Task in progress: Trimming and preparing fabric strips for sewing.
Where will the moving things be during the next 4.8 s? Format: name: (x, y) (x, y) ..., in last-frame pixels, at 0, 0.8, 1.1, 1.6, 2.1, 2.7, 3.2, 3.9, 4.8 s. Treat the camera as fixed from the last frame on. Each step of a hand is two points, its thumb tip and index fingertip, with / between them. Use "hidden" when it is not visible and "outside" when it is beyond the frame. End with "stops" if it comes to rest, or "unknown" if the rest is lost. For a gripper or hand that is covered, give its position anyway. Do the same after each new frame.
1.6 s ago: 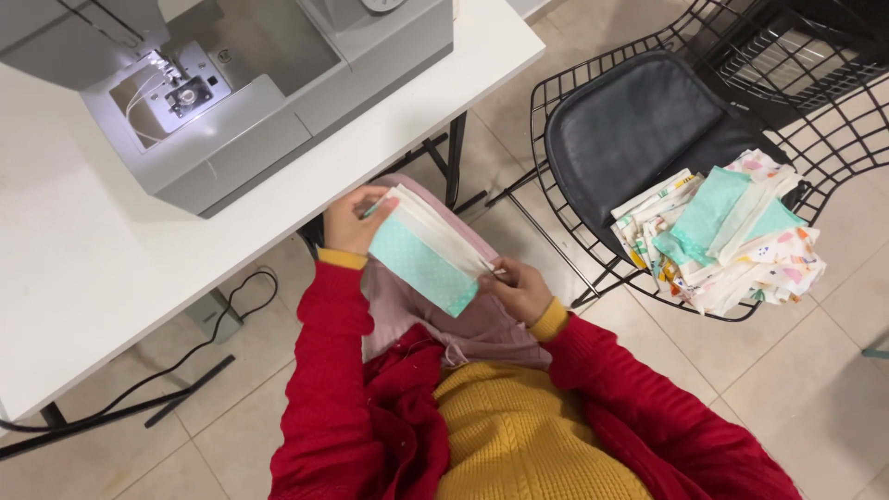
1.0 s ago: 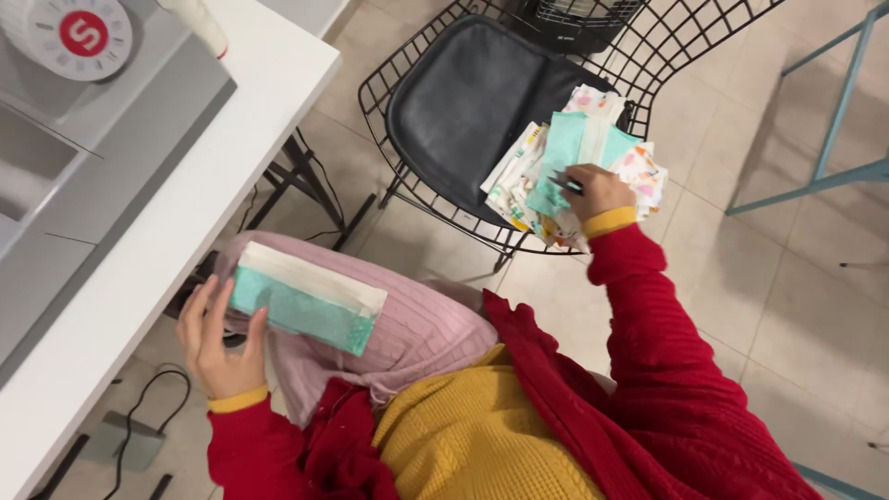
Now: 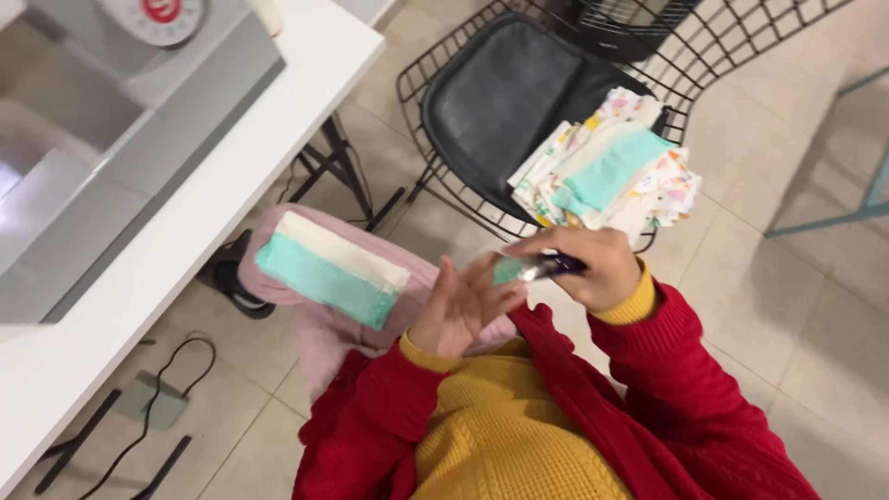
dark thread snips: (556, 264) (545, 387) (591, 370) (523, 301) (510, 297) (500, 320) (484, 317) (518, 328) (485, 344)
mint and cream fabric piece: (514, 269) (515, 365) (512, 390) (472, 343) (456, 342) (444, 325) (446, 335) (453, 355) (455, 379)
left hand: (445, 263)/(503, 258) (480, 306)/(492, 273) (484, 380)/(479, 353) (465, 324)/(454, 312) (450, 327)/(441, 314) (437, 320)/(437, 308) (440, 327)/(441, 315) (451, 354)/(444, 348) (451, 362)/(445, 353)
right hand: (540, 255)/(527, 238) (527, 379)/(514, 379) (562, 357)/(552, 364) (502, 303)/(478, 286) (478, 300)/(482, 300) (491, 320)/(484, 309) (463, 332)/(480, 310) (479, 337)/(494, 314) (463, 362)/(479, 334)

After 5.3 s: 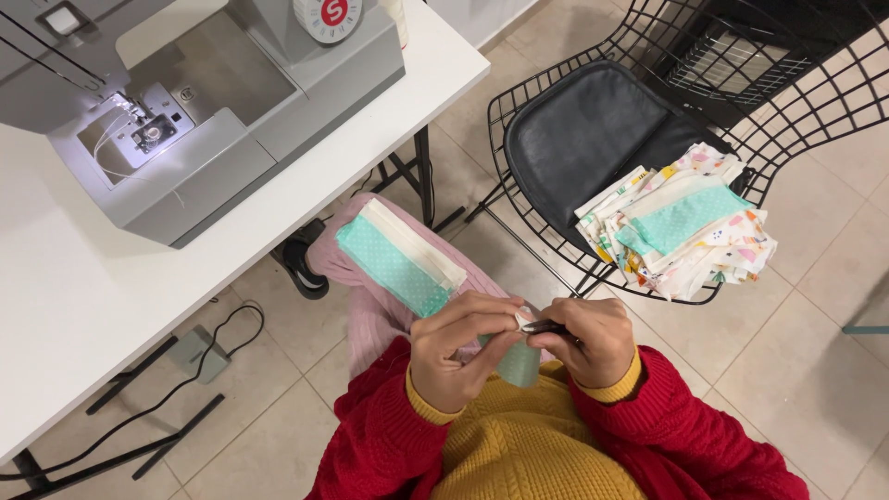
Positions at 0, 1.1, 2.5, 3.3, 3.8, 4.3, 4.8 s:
dark thread snips: (546, 328) (571, 318) (561, 326) (559, 327) (560, 329) (559, 327) (543, 297)
mint and cream fabric piece: (518, 349) (531, 327) (526, 330) (524, 330) (526, 334) (529, 335) (515, 351)
left hand: (520, 333)/(514, 326) (529, 310)/(527, 300) (530, 313)/(523, 302) (532, 317)/(524, 306) (532, 320)/(530, 310) (532, 323)/(532, 314) (499, 322)/(494, 315)
right hand: (523, 342)/(544, 320) (561, 321)/(572, 310) (538, 339)/(551, 327) (537, 339)/(549, 330) (540, 339)/(553, 334) (543, 333)/(557, 338) (551, 321)/(513, 301)

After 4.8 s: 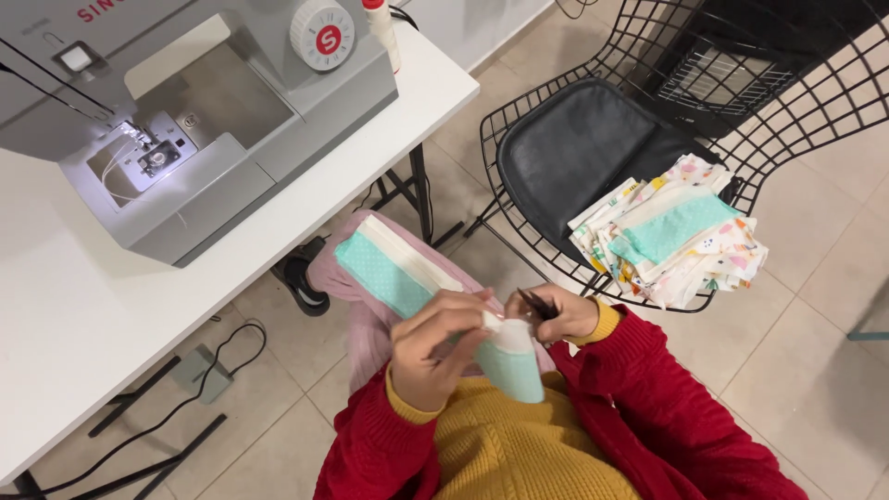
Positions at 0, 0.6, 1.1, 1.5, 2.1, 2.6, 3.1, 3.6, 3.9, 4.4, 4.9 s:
dark thread snips: (538, 304) (556, 276) (572, 270) (576, 254) (538, 318) (539, 320) (534, 321) (568, 291) (550, 280) (460, 297) (624, 242)
mint and cream fabric piece: (510, 357) (518, 287) (520, 290) (525, 300) (512, 276) (517, 282) (529, 285) (528, 292) (499, 321) (396, 278) (397, 269)
left hand: (490, 328)/(486, 320) (489, 314)/(472, 268) (497, 297)/(495, 286) (493, 298)/(494, 289) (493, 304)/(496, 293) (504, 311)/(508, 298) (510, 315)/(514, 303) (506, 309)/(509, 297) (478, 339)/(467, 305) (368, 244)/(355, 235) (360, 257)/(346, 240)
right hand: (545, 327)/(509, 309) (534, 287)/(535, 275) (542, 283)/(540, 270) (544, 268)/(549, 246) (518, 329)/(519, 314) (530, 330)/(525, 335) (541, 314)/(530, 336) (528, 330)/(533, 287) (518, 287)/(525, 276) (448, 303)/(451, 300) (614, 248)/(622, 235)

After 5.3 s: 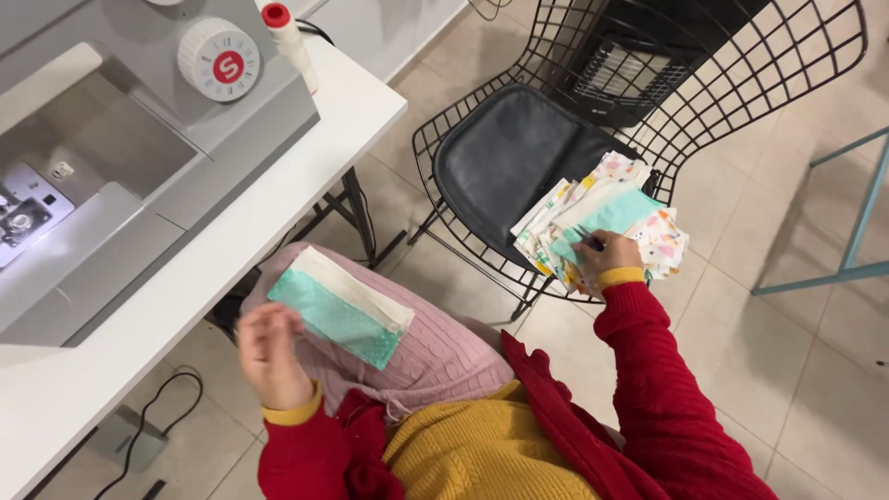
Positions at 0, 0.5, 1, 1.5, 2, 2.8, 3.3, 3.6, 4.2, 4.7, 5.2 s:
dark thread snips: (589, 240) (547, 285) (524, 327) (540, 265) (540, 257) (486, 328) (486, 329) (486, 330) (488, 336) stops
mint and cream fabric piece: (606, 218) (511, 254) (427, 301) (465, 304) (457, 303) (461, 308) (462, 309) (470, 310) (481, 310) (487, 318) (491, 317)
left hand: (268, 321)/(272, 310) (467, 295)/(499, 301) (416, 288)/(425, 283) (467, 314)/(462, 296) (441, 306)/(441, 299) (445, 318)/(448, 308) (449, 319)/(451, 309) (455, 321)/(458, 310) (463, 330)/(466, 318) stops
right hand: (577, 245)/(589, 243) (536, 285)/(528, 268) (505, 343)/(495, 323) (504, 277)/(506, 272) (535, 273)/(529, 256) (478, 337)/(475, 338) (482, 338)/(473, 336) (483, 337)/(473, 335) (501, 324)/(499, 363) (501, 330)/(499, 368) (509, 332)/(507, 365)

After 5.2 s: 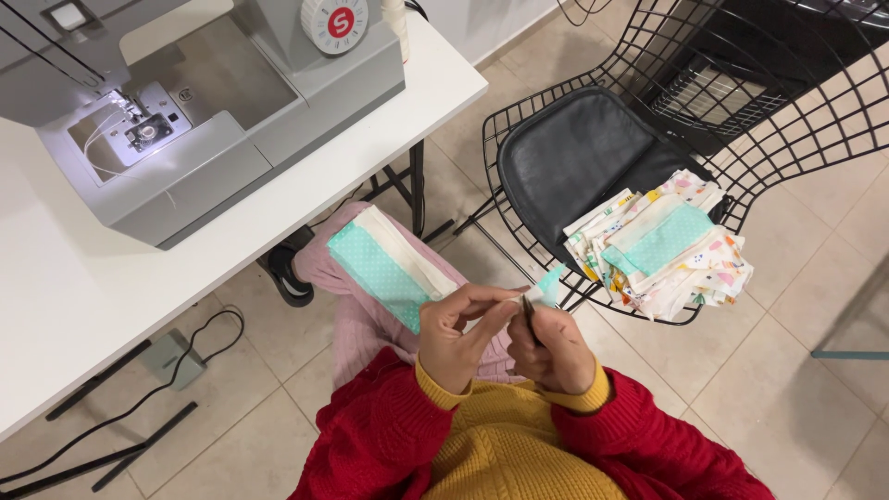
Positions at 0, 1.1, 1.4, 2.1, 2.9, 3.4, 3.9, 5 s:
dark thread snips: (531, 321) (562, 305) (566, 290) (546, 320) (545, 319) (547, 317) (547, 317) (469, 290)
mint and cream fabric piece: (542, 290) (509, 329) (508, 327) (505, 300) (504, 314) (513, 308) (513, 308) (396, 275)
left hand: (510, 307)/(513, 296) (528, 322)/(521, 306) (511, 311)/(503, 295) (502, 296)/(506, 286) (509, 305)/(514, 291) (513, 310)/(522, 290) (512, 311)/(519, 295) (358, 222)/(355, 213)
right hand: (549, 316)/(540, 349) (534, 316)/(531, 290) (533, 302)/(541, 306) (520, 326)/(527, 316) (525, 328)/(529, 327) (529, 322)/(528, 328) (532, 318)/(529, 330) (455, 298)/(462, 279)

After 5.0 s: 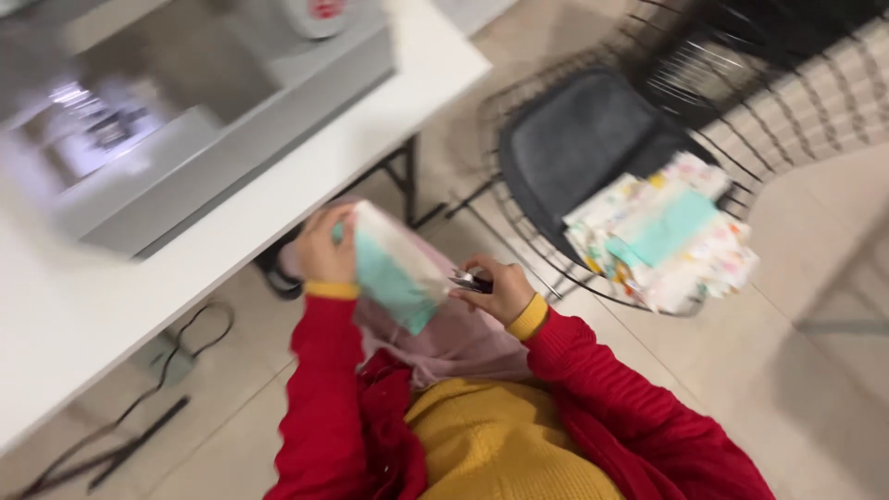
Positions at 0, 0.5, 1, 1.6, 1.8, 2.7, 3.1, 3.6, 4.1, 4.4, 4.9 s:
dark thread snips: (472, 282) (632, 250) (660, 231) (677, 213) (655, 218) (591, 259) (613, 263) (620, 260) (613, 254) (558, 277) (591, 316)
mint and cream fabric piece: (664, 226) (664, 226) (666, 219) (669, 221) (654, 226) (573, 305) (581, 305) (574, 302) (597, 307) (583, 354) (587, 311)
left hand: (352, 213)/(348, 203) (379, 223)/(373, 207) (427, 241)/(425, 220) (455, 256)/(455, 237) (504, 277)/(538, 276) (518, 294)/(527, 273) (504, 288)/(507, 275) (503, 282)/(508, 277) (527, 303)/(530, 294) (543, 324)/(541, 315) (523, 302)/(525, 293)
right hand: (457, 291)/(464, 269) (633, 249)/(637, 229) (655, 236)/(657, 222) (668, 214)/(678, 209) (636, 221)/(644, 206) (558, 272)/(551, 261) (570, 270)/(569, 261) (577, 263)/(576, 257) (573, 254)/(572, 249) (533, 276)/(529, 271) (570, 312)/(580, 303)

